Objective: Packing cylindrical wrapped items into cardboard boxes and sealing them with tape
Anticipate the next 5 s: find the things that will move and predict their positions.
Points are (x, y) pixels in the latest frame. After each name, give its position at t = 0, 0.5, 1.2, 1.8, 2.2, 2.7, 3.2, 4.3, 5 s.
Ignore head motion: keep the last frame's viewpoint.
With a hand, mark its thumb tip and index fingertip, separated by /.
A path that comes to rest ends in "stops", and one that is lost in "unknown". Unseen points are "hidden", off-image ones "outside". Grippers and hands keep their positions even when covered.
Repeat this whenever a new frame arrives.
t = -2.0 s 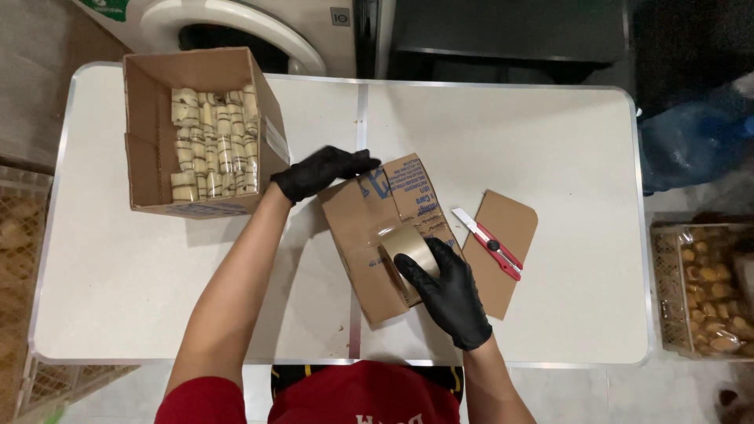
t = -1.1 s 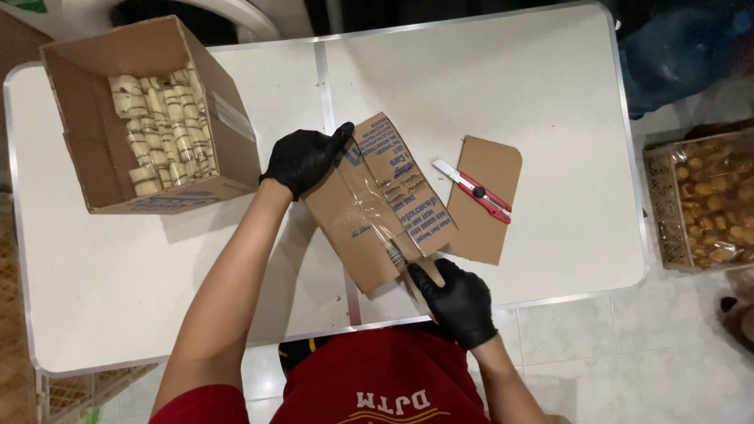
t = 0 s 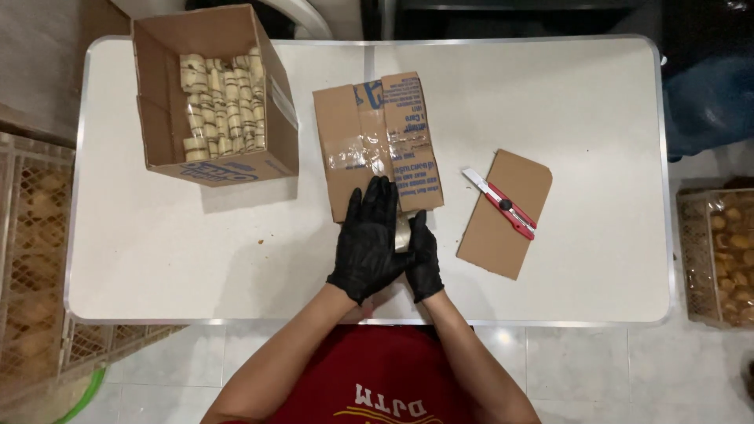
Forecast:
roll of clear packing tape: (403, 236) (403, 286) (408, 287) (398, 287) (387, 290) (309, 251) (294, 175) (302, 180) (300, 179)
red utility knife: (502, 203) (502, 203) (507, 200) (415, 233) (450, 235) (460, 231) (472, 230) stops
left hand: (418, 251)/(396, 187) (413, 232)/(394, 191) (403, 265)/(402, 255) (396, 263)/(397, 253) (391, 263)/(394, 261) (318, 246)/(310, 218) (337, 187)/(330, 167) (357, 198)/(337, 173) (357, 200)/(335, 175)
right hand: (404, 233)/(402, 217) (401, 262)/(409, 256) (491, 211)/(505, 197) (401, 237)/(422, 239) (434, 243)/(457, 245) (426, 237)/(431, 216) (396, 231)/(397, 230) (386, 216)/(418, 227) (364, 218)/(391, 225)

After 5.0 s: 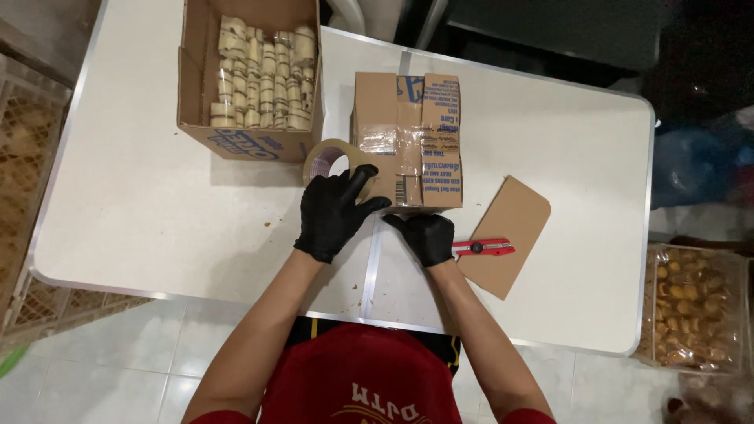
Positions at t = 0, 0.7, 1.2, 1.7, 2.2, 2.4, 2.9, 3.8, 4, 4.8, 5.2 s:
closed cardboard box with blue print: (406, 141) (408, 142) (408, 142) (408, 142) (408, 142) (408, 142) (408, 142) (408, 142) (408, 142) (407, 145) (422, 140)
roll of clear packing tape: (337, 171) (336, 178) (345, 263) (342, 254) (351, 256) (350, 256) (354, 256) (375, 279) (380, 292) (348, 248) (348, 248)
left hand: (390, 202)/(373, 173) (383, 200)/(371, 173) (367, 269)/(360, 242) (355, 269)/(345, 241) (357, 300)/(351, 251) (356, 294)/(350, 253) (360, 287)/(350, 251) (370, 278)/(358, 244) (379, 274)/(377, 251) (335, 150)/(348, 121) (365, 100)/(375, 91)
right hand: (382, 220)/(406, 231) (408, 228)/(433, 240) (369, 252)/(377, 220) (361, 267)/(364, 264) (366, 286)/(370, 284) (368, 285)/(370, 283) (365, 281)/(384, 259) (365, 286)/(393, 247) (366, 287)/(379, 257) (468, 115)/(448, 126) (502, 120)/(478, 118)

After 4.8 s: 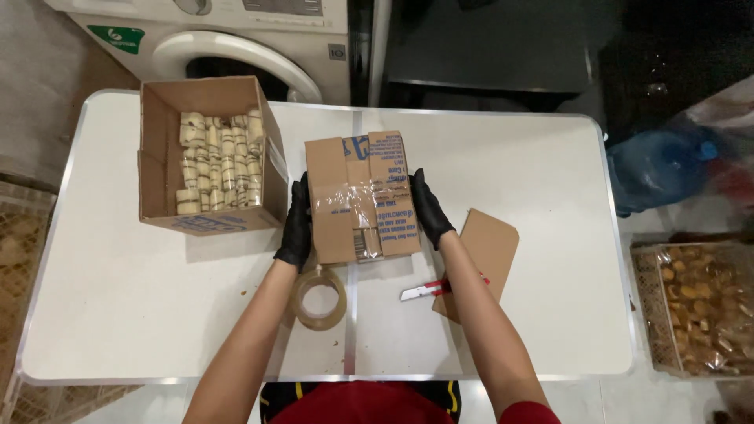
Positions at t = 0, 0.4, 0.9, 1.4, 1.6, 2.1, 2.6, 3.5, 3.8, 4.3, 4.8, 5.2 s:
closed cardboard box with blue print: (362, 197) (370, 196) (516, 165) (554, 145) (555, 153) stops
red utility knife: (438, 287) (438, 287) (438, 287) (438, 287) (438, 287) (439, 282) (466, 285) (422, 338) (423, 340) (423, 353) (422, 354) (420, 346)
open cardboard box of wrapped rolls: (213, 157) (213, 157) (213, 157) (213, 157) (213, 157) (232, 161) (361, 218) (370, 219) stops
left hand: (300, 209)/(309, 181) (307, 168)/(320, 156) (402, 203)/(386, 156) (340, 263)/(311, 226) (294, 221)/(256, 197) (297, 189)/(290, 185) (422, 289)/(404, 278) (378, 297)/(380, 291) (372, 295)/(387, 291) (372, 303)/(385, 299) (382, 301)/(386, 301) (376, 299)/(390, 297)
right hand: (407, 164)/(399, 172) (441, 162)/(425, 161) (567, 174)/(547, 155) (576, 175)/(574, 174) (481, 243)/(487, 226) (434, 289)/(444, 275) (459, 280)/(460, 273) (412, 340)/(416, 326) (414, 346)/(416, 324) (421, 364)/(418, 340) (428, 378)/(423, 342) (422, 367)/(416, 342)

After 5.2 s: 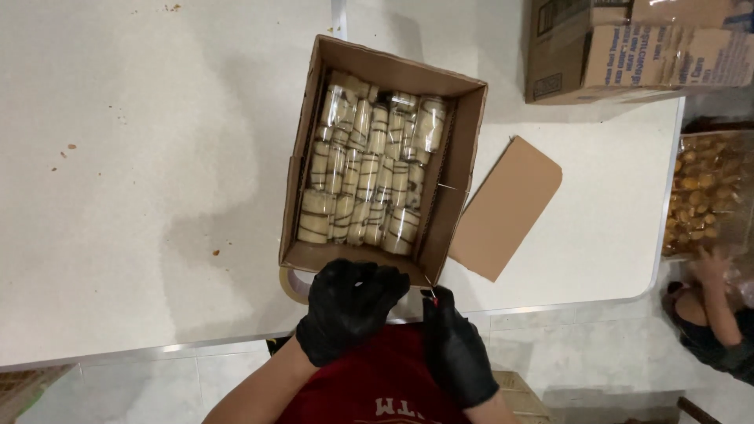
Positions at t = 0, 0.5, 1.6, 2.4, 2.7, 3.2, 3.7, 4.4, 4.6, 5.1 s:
red utility knife: (435, 302) (436, 297) (459, 309) (449, 298) (436, 285) (441, 293) (462, 298) (473, 265) (446, 304) (435, 307)
open cardboard box of wrapped rolls: (379, 165) (380, 171) (343, 175) (337, 168) (335, 173) (342, 175) (342, 170) (341, 165) (337, 163) (343, 159)
left hand: (391, 278)/(408, 275) (390, 289)/(396, 270) (398, 271)/(401, 254) (390, 274)/(398, 257) (380, 283)/(390, 269) (381, 281)/(398, 268) (281, 240)/(270, 212) (375, 295)/(392, 248) (360, 284)/(385, 256) (371, 278)/(375, 278)
right hand: (436, 320)/(429, 294) (431, 313)/(428, 290) (441, 304)/(437, 279) (438, 306)/(431, 278) (430, 294)/(427, 276) (441, 310)/(433, 285) (455, 302)/(448, 284) (468, 255)/(450, 244) (436, 299)/(426, 284) (429, 308)/(423, 286)

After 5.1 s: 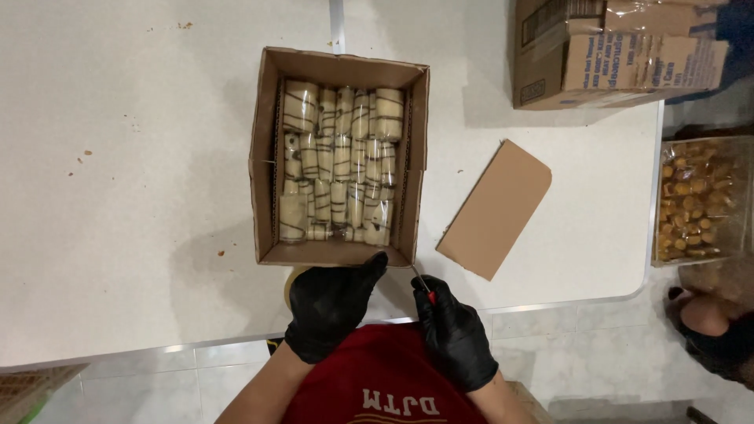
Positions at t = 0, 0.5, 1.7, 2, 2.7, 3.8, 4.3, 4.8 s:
red utility knife: (430, 296) (436, 303) (455, 271) (459, 217) (430, 282) (429, 290) (415, 280) (433, 290)
open cardboard box of wrapped rolls: (341, 160) (347, 162) (342, 160) (328, 165) stops
left hand: (369, 272)/(373, 272) (372, 274)/(383, 257) (261, 216)/(236, 167) (293, 242)/(283, 261) (361, 266)/(383, 250) (366, 272)/(380, 256) (369, 285)/(378, 265) (367, 284)/(385, 256)
right hand: (425, 301)/(419, 280) (437, 320)/(436, 291) (420, 279)/(434, 258) (426, 231)/(435, 209) (424, 288)/(423, 273) (429, 297)/(417, 279) (413, 289)/(406, 275) (424, 294)/(421, 272)

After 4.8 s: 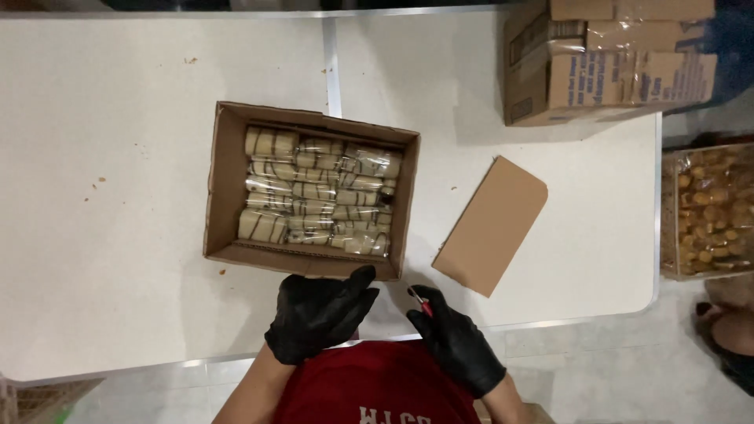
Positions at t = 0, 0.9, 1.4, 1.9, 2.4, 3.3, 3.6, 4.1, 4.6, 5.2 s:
red utility knife: (425, 307) (423, 170) (429, 169) (421, 165) (433, 210) (418, 296) (451, 256) (433, 173) (420, 162) (425, 154)
open cardboard box of wrapped rolls: (313, 192) (330, 204) (329, 201) (313, 194) (321, 197) (327, 201) (323, 198) (310, 198) (305, 196) (319, 200)
left hand: (355, 302)/(371, 274) (423, 215)/(398, 207) (421, 216)/(397, 203) (396, 205)/(384, 194) (400, 205)/(387, 190) (410, 208)/(394, 200) (401, 203)/(392, 204) (393, 212)/(396, 200) (389, 212)/(389, 207) (395, 271)/(377, 267)
right hand: (415, 311)/(415, 289) (422, 185)/(422, 154) (430, 182)/(425, 153) (429, 175)/(418, 152) (439, 221)/(421, 196) (427, 304)/(411, 281) (437, 257)/(435, 235) (392, 182)/(420, 134) (381, 171)/(402, 132) (379, 169)/(403, 134)

